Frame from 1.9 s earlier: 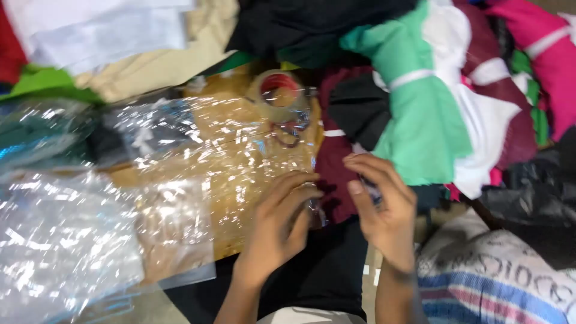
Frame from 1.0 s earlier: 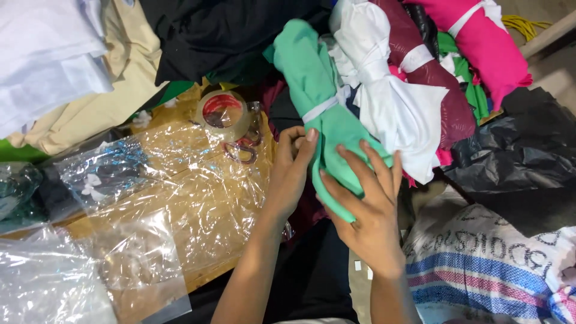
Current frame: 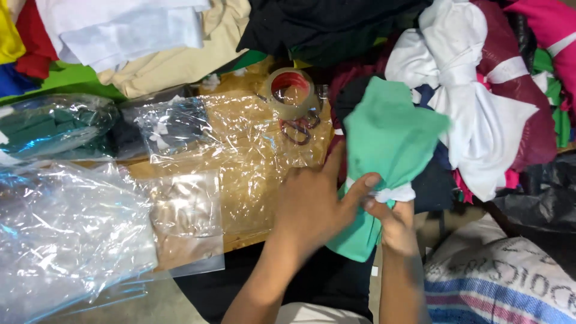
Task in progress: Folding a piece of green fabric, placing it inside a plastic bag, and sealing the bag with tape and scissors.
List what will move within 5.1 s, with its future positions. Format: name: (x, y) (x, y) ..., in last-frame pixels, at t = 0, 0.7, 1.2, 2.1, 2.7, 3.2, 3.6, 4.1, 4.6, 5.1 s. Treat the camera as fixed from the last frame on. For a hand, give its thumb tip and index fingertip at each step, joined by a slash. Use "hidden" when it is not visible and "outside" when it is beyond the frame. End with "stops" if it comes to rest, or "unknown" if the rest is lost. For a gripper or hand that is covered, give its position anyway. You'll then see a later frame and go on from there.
mint green fabric bundle with white tie: (383, 169) (333, 211) (339, 218) (375, 194) (364, 201) (328, 233) (325, 230) (314, 243) (322, 189) (288, 190)
clear plastic bag: (239, 157) (239, 157) (239, 157) (239, 157) (229, 167) (230, 168) (225, 165) (213, 169) stops
left hand: (373, 176)/(339, 140) (320, 162)/(299, 128) (308, 206)/(334, 192) (295, 186)/(293, 172) (261, 190)/(269, 173) (276, 181)/(280, 174) (286, 204)/(292, 199) (302, 219)/(299, 213) (291, 237)/(293, 225) (294, 239)/(303, 223)
right hand: (367, 199)/(384, 160) (345, 233)/(336, 200) (333, 222)/(325, 200) (391, 214)/(393, 190) (380, 213)/(377, 188) (334, 236)/(318, 204) (321, 218)/(308, 203) (312, 240)/(297, 222) (338, 191)/(338, 179) (296, 218)/(293, 200)

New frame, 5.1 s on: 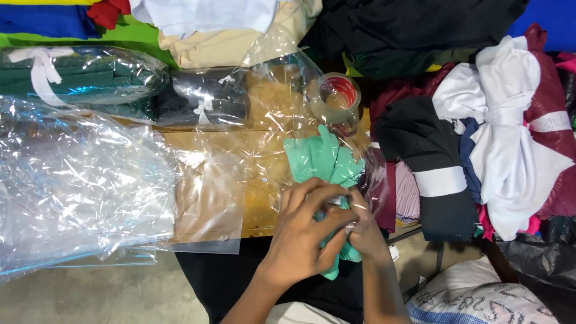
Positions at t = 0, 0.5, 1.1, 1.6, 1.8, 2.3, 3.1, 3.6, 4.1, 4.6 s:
mint green fabric bundle with white tie: (331, 184) (333, 177) (333, 163) (333, 159) (331, 161) (319, 155) (316, 140) (305, 140) (303, 139) (293, 136)
clear plastic bag: (292, 140) (287, 130) (293, 130) (300, 133) (304, 136) (298, 130) (306, 141) (314, 170) (315, 173) (308, 169)
left hand: (347, 230)/(358, 217) (337, 243)/(315, 222) (312, 231)/(312, 223) (342, 258)/(344, 251) (345, 256)/(329, 251) (356, 211)/(368, 211) (296, 241)/(295, 241) (357, 300)/(346, 286) (393, 216)/(393, 213) (382, 208)/(386, 205)
right hand: (331, 214)/(329, 196) (337, 194)/(338, 177) (359, 149)/(342, 140) (340, 155)/(355, 154) (338, 170)/(344, 153) (308, 178)/(326, 158) (319, 139)/(329, 143) (301, 138)/(312, 150) (288, 134)/(316, 154) (274, 130)/(300, 136)

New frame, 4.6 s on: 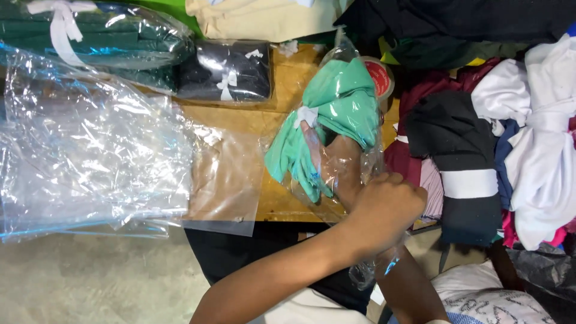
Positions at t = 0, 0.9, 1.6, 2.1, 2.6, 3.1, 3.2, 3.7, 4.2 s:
mint green fabric bundle with white tie: (320, 121) (321, 127) (302, 135) (303, 134) (302, 131) (301, 129) (301, 137) (313, 141) (320, 151)
clear plastic bag: (337, 157) (360, 163) (353, 166) (360, 167) (364, 165) (361, 162) (360, 164) (366, 165) (372, 160)
left hand: (404, 204)/(408, 202) (291, 152)/(278, 123) (293, 151)/(275, 118) (299, 179)/(291, 130) (315, 174)/(287, 123) (301, 175)/(290, 120) (307, 179)/(290, 124) (321, 141)/(304, 97) (335, 155)/(311, 113)
right hand: (301, 113)/(326, 122) (334, 120)/(343, 106) (315, 147)/(315, 134) (326, 151)/(337, 128) (313, 155)/(321, 132) (305, 157)/(316, 126) (312, 155)/(319, 132) (346, 130)/(347, 106) (336, 119)/(347, 102)

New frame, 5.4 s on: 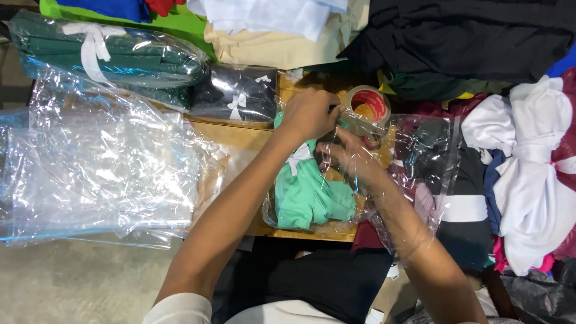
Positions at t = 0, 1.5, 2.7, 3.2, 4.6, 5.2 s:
mint green fabric bundle with white tie: (308, 171) (305, 157) (302, 160) (301, 159) (311, 165) (309, 166)
left hand: (338, 109)/(334, 116) (341, 207)/(334, 173) (352, 230)/(349, 198) (350, 224)/(353, 195) (317, 148)/(311, 111) (325, 133)/(297, 92)
right hand: (309, 152)/(307, 126) (340, 192)/(332, 183) (345, 206)/(339, 206) (345, 214)/(334, 210) (335, 130)/(335, 123) (332, 128)/(328, 125)

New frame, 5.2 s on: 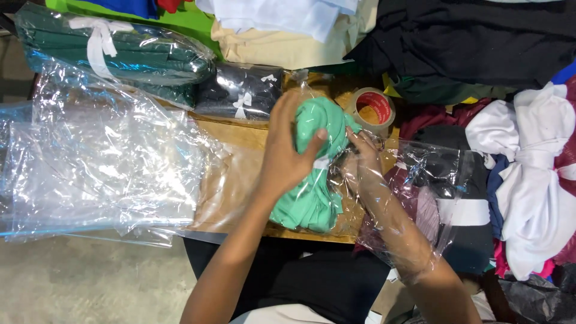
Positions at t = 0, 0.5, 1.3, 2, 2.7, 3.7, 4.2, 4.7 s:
clear plastic bag: (371, 184) (373, 187) (363, 186) (360, 179) (366, 178) (371, 183) stops
left hand: (332, 134)/(304, 92) (328, 130)/(317, 111) (328, 125)/(319, 116) (322, 118)/(294, 94) (320, 178)/(313, 142) (328, 188)/(323, 148) (333, 191)/(324, 153) (339, 164)/(337, 131)
right hand: (338, 130)/(333, 126) (335, 142)/(327, 130) (335, 124)/(333, 118) (331, 146)/(332, 129) (340, 183)/(338, 172) (393, 198)/(375, 187) (464, 176)/(458, 168) (468, 153)/(468, 138)

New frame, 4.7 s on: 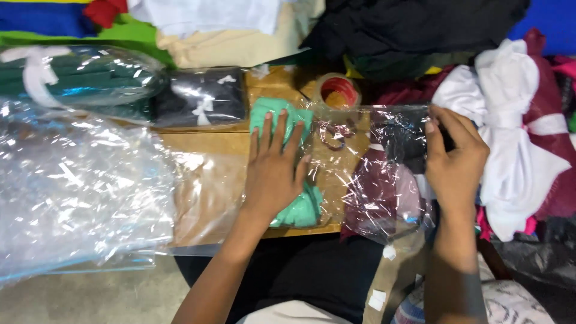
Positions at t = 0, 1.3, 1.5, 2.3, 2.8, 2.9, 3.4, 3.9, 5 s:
mint green fabric bundle with white tie: (284, 162) (285, 172) (288, 165) (285, 167) (304, 170) (301, 175) (291, 185) stops
clear plastic bag: (342, 169) (348, 166) (350, 152) (331, 139) (339, 142) (332, 148) (311, 160) (314, 163) (304, 162)
left hand: (308, 154)/(301, 121) (309, 104)/(306, 101) (304, 91)/(304, 92) (291, 80)/(279, 89) (250, 149)/(238, 148) (253, 158)/(242, 146) (239, 166)/(231, 170) (248, 146)/(235, 155) (238, 147)/(229, 135)
right hand: (434, 124)/(431, 108) (413, 253)/(403, 252) (430, 251)/(432, 239) (370, 216)/(369, 210) (386, 202)/(383, 186) (374, 216)/(377, 188) (347, 199)/(353, 191) (357, 186)/(351, 184) (356, 175)/(371, 177)

